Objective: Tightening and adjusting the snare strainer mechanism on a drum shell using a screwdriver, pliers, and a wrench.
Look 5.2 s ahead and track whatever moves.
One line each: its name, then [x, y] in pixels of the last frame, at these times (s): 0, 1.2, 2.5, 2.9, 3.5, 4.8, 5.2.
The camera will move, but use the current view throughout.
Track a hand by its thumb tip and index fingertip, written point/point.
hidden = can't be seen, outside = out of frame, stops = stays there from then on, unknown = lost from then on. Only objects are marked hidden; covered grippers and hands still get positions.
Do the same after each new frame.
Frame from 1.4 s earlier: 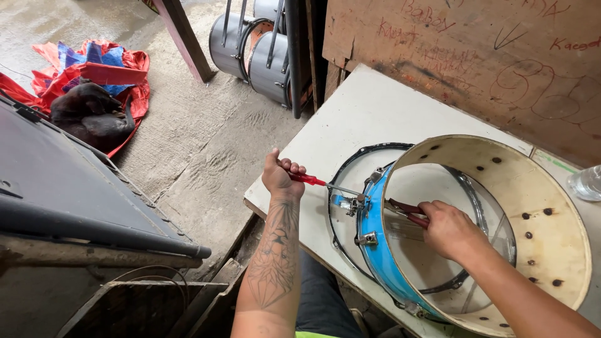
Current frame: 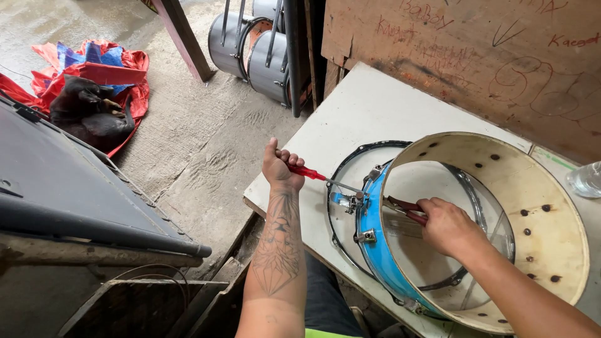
blue snare drum: [472, 233] [472, 233] [472, 233] [472, 233] [472, 233] [491, 253] [495, 246]
red-handled screwdriver: [306, 173] [306, 170] [311, 172] [301, 167] outside outside outside
red-handled pliers: [408, 210] [408, 210] [408, 208] [407, 208] outside outside outside
left hand: [275, 139]/[278, 155] [278, 139]/[281, 154] [294, 144]/[285, 154] [277, 150]/[274, 150] outside [379, 302]/[376, 305] [403, 298]/[386, 273]
right hand: [434, 227]/[422, 207] [432, 228]/[422, 208] [434, 225]/[422, 206] [430, 223]/[423, 202] outside [427, 334]/[457, 297] [462, 323]/[475, 303]

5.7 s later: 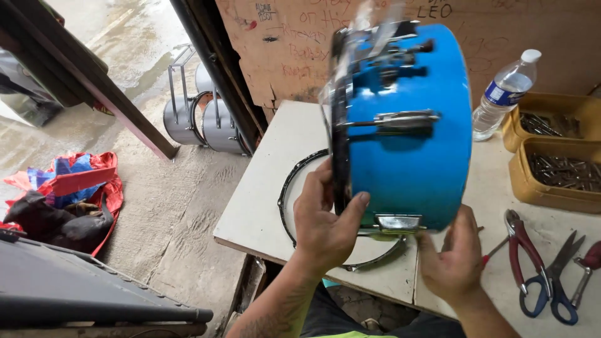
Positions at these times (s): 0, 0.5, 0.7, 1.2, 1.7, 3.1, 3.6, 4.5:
blue snare drum: [399, 130] [334, 173] [337, 180] [343, 177] [355, 174] [361, 185] [361, 184] [347, 187]
left hand: [367, 195]/[344, 175] [369, 221]/[377, 203] [375, 223]/[380, 207] [376, 223]/[386, 208] [373, 210]/[374, 187] [399, 263]/[388, 238] [425, 222]/[416, 217] [418, 200]/[422, 191]
right hand: [418, 229]/[434, 207] [361, 257]/[384, 230] [359, 263]/[384, 235] [361, 263]/[387, 233] [368, 254]/[401, 219] [489, 231]/[492, 224] [471, 224]/[477, 216] [470, 235]/[476, 217]

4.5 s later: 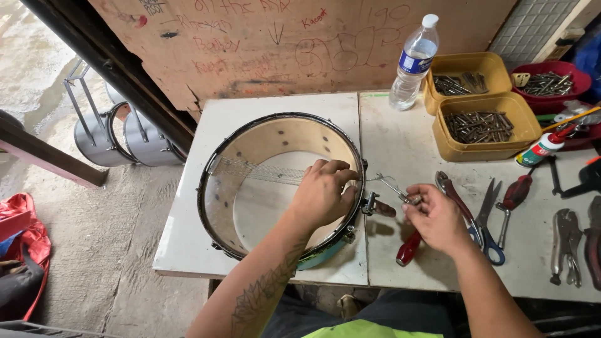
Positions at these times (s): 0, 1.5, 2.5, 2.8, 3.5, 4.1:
metal T-shaped drum key: [412, 199] [385, 194] [380, 196] [379, 190] [381, 195] [379, 196]
left hand: [353, 190]/[355, 180] [355, 191]/[357, 181] [356, 192]/[359, 181] [355, 194]/[358, 187] [343, 196]/[350, 188] [352, 202]/[348, 191]
right hand: [408, 213]/[410, 193] [389, 201]/[401, 182] [395, 199]/[399, 194] [392, 196]/[396, 193] [396, 205]/[401, 210] [394, 205]/[395, 213]

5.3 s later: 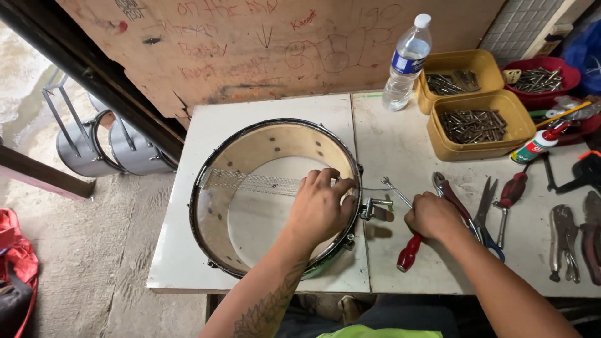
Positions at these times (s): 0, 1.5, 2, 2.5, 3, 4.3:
small silver wrench: [399, 193] [385, 206] [383, 222] [383, 215] [380, 200] [386, 207]
left hand: [351, 201]/[352, 187] [378, 235]/[386, 214] [386, 270]/[392, 244] [397, 262]/[389, 237] [388, 267]/[386, 258] [337, 244]/[338, 242]
right hand: [412, 212]/[418, 210] [393, 215]/[391, 200] [399, 210]/[390, 200] [381, 209]/[383, 195] [371, 192]/[379, 192] [379, 222]/[383, 199]

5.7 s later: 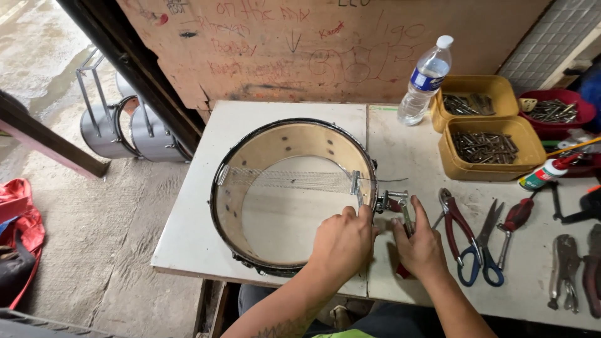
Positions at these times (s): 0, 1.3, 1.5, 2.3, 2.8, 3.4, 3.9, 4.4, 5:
small silver wrench: [407, 217] [423, 188] [421, 193] [426, 193] [426, 237] [399, 212] [401, 215] [399, 210] [432, 212]
metal T-shaped drum key: [397, 195] [398, 200] [397, 201] [397, 207] [398, 204] [396, 202] [395, 208] [394, 206] [399, 236]
left hand: [376, 230]/[359, 223] [377, 234]/[361, 223] [377, 233]/[361, 222] [379, 233]/[361, 223] [418, 262]/[411, 248] [389, 244]/[388, 215] [401, 264]/[389, 255] [350, 242]/[354, 224] [354, 240]/[354, 221]
right hand: [396, 222]/[414, 197] [402, 200]/[407, 197] [399, 202]/[405, 198] [408, 207]/[413, 198] [426, 233]/[395, 229] [403, 215]/[407, 197] [393, 217]/[393, 207] [395, 220]/[398, 211] [424, 209]/[420, 216]

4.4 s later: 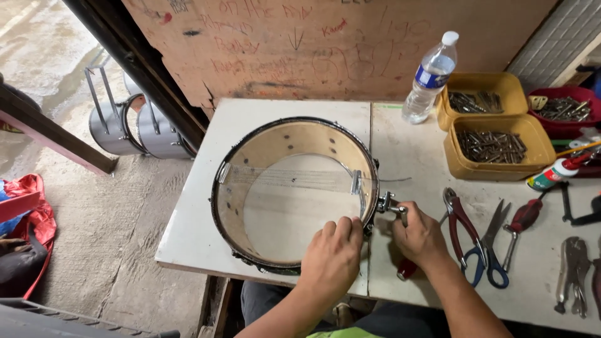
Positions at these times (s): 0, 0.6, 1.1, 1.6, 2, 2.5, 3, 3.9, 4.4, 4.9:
red-handled screwdriver: [408, 267] [408, 267] [408, 267] [419, 268] [423, 259] [430, 245] stops
small silver wrench: [401, 212] [435, 214] [419, 269] [423, 227] [415, 187] stops
metal T-shaped drum key: [396, 208] [400, 239] [404, 275] [393, 269] [396, 269] [407, 253] [411, 200] [397, 193] [402, 208] [398, 204]
left hand: [350, 244]/[354, 226] [353, 242]/[354, 223] [397, 271]/[404, 261] [387, 279]/[386, 273] [391, 279]/[383, 278] [406, 264]/[403, 255] [372, 189]/[374, 180] [360, 188]/[358, 180] stops
right hand: [397, 222]/[400, 213] [427, 212]/[423, 219] [407, 270]/[415, 294] [424, 242]/[425, 226] [396, 244]/[406, 221] [418, 260]/[410, 246] [415, 208]/[420, 197] [400, 203]/[407, 187] [407, 216]/[412, 201] [404, 206]/[405, 200]

